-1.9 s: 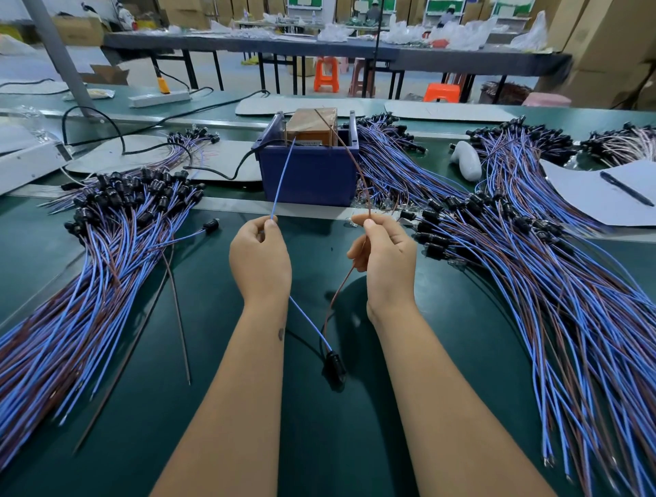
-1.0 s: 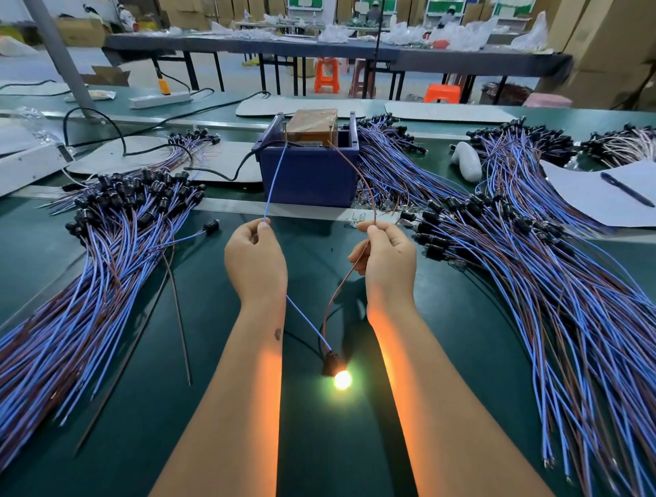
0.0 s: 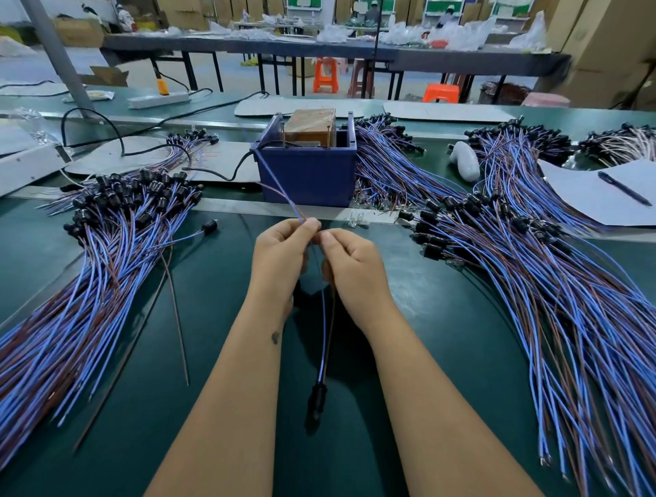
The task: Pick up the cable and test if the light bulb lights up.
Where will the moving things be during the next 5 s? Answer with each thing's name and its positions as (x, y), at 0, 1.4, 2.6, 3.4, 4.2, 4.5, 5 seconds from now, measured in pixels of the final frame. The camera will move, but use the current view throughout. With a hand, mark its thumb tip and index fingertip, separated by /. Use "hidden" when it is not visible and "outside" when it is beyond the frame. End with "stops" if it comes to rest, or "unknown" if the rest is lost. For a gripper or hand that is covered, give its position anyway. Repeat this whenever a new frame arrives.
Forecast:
blue and brown cable with bulb: (324, 302) (498, 310) hidden hidden hidden hidden hidden
blue and brown cable with bulb: (168, 244) (168, 244) (174, 265) (282, 270) (344, 299) (335, 303) (319, 303)
left hand: (314, 222)/(321, 230) (388, 289)/(410, 291) (214, 261)/(208, 232) (349, 252)/(368, 254) (311, 233)/(325, 235) (327, 236)/(319, 224) (326, 236)/(324, 220)
right hand: (324, 235)/(306, 238) (469, 210)/(475, 240) (344, 252)/(333, 253) (348, 229)/(345, 234) (328, 237)/(321, 244) (321, 241)/(335, 271) (311, 249)/(323, 278)

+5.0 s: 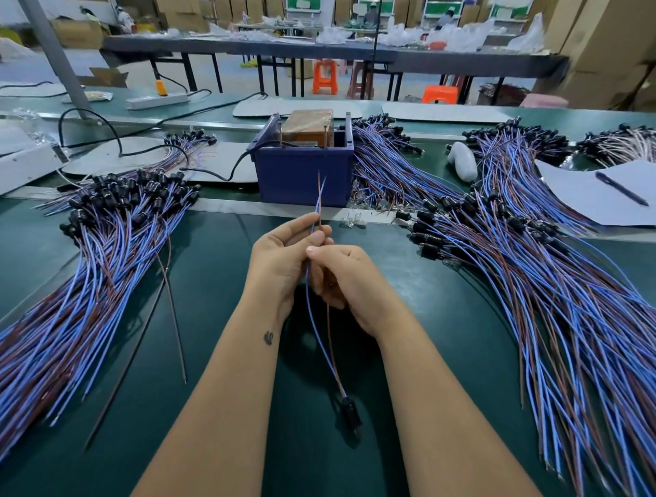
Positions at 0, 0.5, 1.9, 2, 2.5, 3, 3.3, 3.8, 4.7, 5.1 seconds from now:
blue and brown cable with bulb: (315, 302) (318, 295) (290, 305) (290, 304) (289, 304) (288, 303) (288, 302) (301, 299) (309, 224) (364, 240)
left hand: (323, 236)/(321, 220) (320, 230)/(306, 197) (255, 220)/(255, 209) (256, 220)/(256, 210) (256, 218)/(258, 207) (257, 216)/(257, 205) (257, 216)/(257, 204) (307, 220)/(317, 222) (278, 213)/(279, 217) (357, 254)/(349, 258)
right hand: (308, 249)/(319, 277) (332, 237)/(323, 229) (348, 228)/(336, 221) (348, 228)/(336, 220) (348, 228)/(336, 221) (348, 228)/(336, 220) (348, 228)/(337, 220) (331, 231)/(321, 224) (316, 235)/(313, 217) (401, 215)/(387, 209)

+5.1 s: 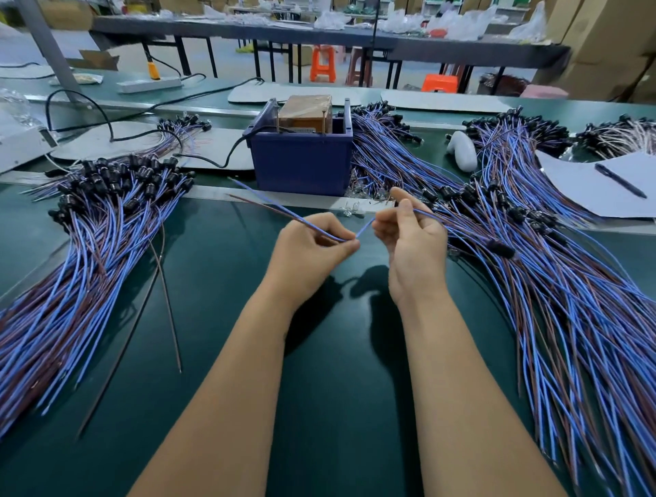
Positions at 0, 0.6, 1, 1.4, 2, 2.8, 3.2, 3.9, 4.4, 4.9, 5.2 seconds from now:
blue and brown cable with bulb: (364, 227) (395, 297) (478, 299) hidden hidden hidden hidden hidden hidden hidden hidden
blue and brown cable with bulb: hidden hidden hidden hidden hidden (196, 256) (324, 222) (333, 267) stops
left hand: (355, 243)/(348, 247) (376, 293)/(404, 292) (377, 286)/(410, 274) (355, 261)/(385, 255) (279, 232)/(286, 227) (232, 221)/(231, 218) (333, 209)/(356, 240) (313, 217)/(330, 221) (319, 221)/(328, 224) (321, 219)/(332, 221) (315, 216)/(326, 221)
right hand: (401, 203)/(387, 197) (404, 215)/(390, 228) (451, 204)/(441, 219) (427, 213)/(434, 198) (333, 244)/(314, 241) (324, 239)/(307, 244) (363, 210)/(331, 217) (322, 236)/(314, 232) (321, 234)/(313, 234) (325, 233)/(318, 231) (332, 228)/(327, 224)

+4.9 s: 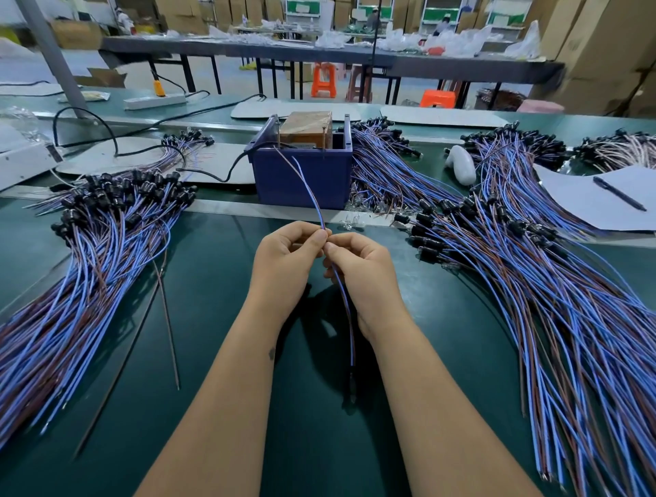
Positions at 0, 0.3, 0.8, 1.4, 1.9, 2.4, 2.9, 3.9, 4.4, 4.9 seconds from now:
blue and brown cable with bulb: (337, 277) (336, 280) (302, 298) (299, 296) (297, 298) (302, 298) (304, 299) (308, 294) (301, 237) (391, 268)
left hand: (320, 234)/(331, 236) (314, 230)/(325, 236) (276, 212)/(292, 224) (281, 215)/(297, 218) (275, 220)/(286, 221) (270, 225)/(279, 223) (269, 225)/(275, 223) (304, 229)/(313, 226) (279, 219)/(278, 223) (379, 294)/(385, 290)
right hand: (324, 247)/(318, 246) (332, 242)/(326, 239) (351, 258)/(343, 243) (353, 229)/(336, 230) (349, 231)/(330, 231) (347, 229)/(330, 226) (347, 229)/(329, 226) (318, 237)/(305, 236) (296, 259)/(296, 226) (398, 228)/(387, 234)

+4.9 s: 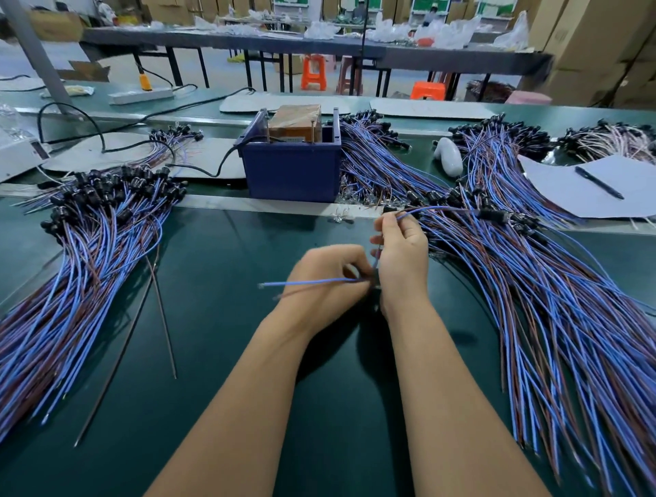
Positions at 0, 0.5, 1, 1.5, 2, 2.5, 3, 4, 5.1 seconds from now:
blue and brown cable with bulb: (377, 256) (473, 285) (451, 282) stops
blue and brown cable with bulb: hidden hidden hidden hidden hidden (181, 299) (270, 294) (292, 312) (285, 309)
left hand: (369, 283)/(374, 279) (365, 292)/(398, 281) (334, 251)/(359, 235) (202, 247)/(208, 237) (185, 236)/(163, 242) (221, 225)/(226, 238) (309, 242)/(306, 258) (292, 241)/(301, 216) (274, 220)/(278, 222)
right hand: (387, 218)/(376, 225) (454, 210)/(449, 222) (380, 233)/(385, 210) (308, 253)/(299, 252) (307, 254)/(298, 256) (306, 255)/(298, 256) (310, 249)/(301, 232) (309, 242)/(303, 235) (299, 239)/(292, 263)

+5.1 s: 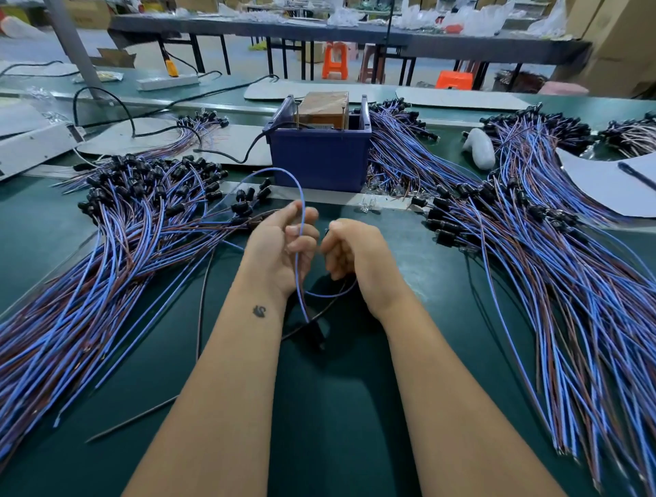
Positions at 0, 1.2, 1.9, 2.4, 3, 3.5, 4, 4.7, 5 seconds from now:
blue and brown cable with bulb: (302, 210) (346, 285) (348, 283) (348, 281) (347, 280) (347, 281) (347, 280) (335, 281) (333, 276)
left hand: (303, 207)/(308, 210) (315, 208)/(335, 208) (296, 204)/(311, 198) (285, 206)/(298, 197) (282, 207)/(295, 199) (282, 207)/(295, 199) (282, 207)/(295, 199) (322, 215)/(336, 208) (318, 207)/(323, 221)
right hand: (330, 226)/(321, 251) (373, 213)/(364, 197) (374, 213)/(368, 196) (376, 211)/(370, 195) (374, 211)/(369, 195) (374, 210)/(369, 194) (374, 209)/(367, 195) (337, 214)/(331, 197) (329, 222)/(321, 220)

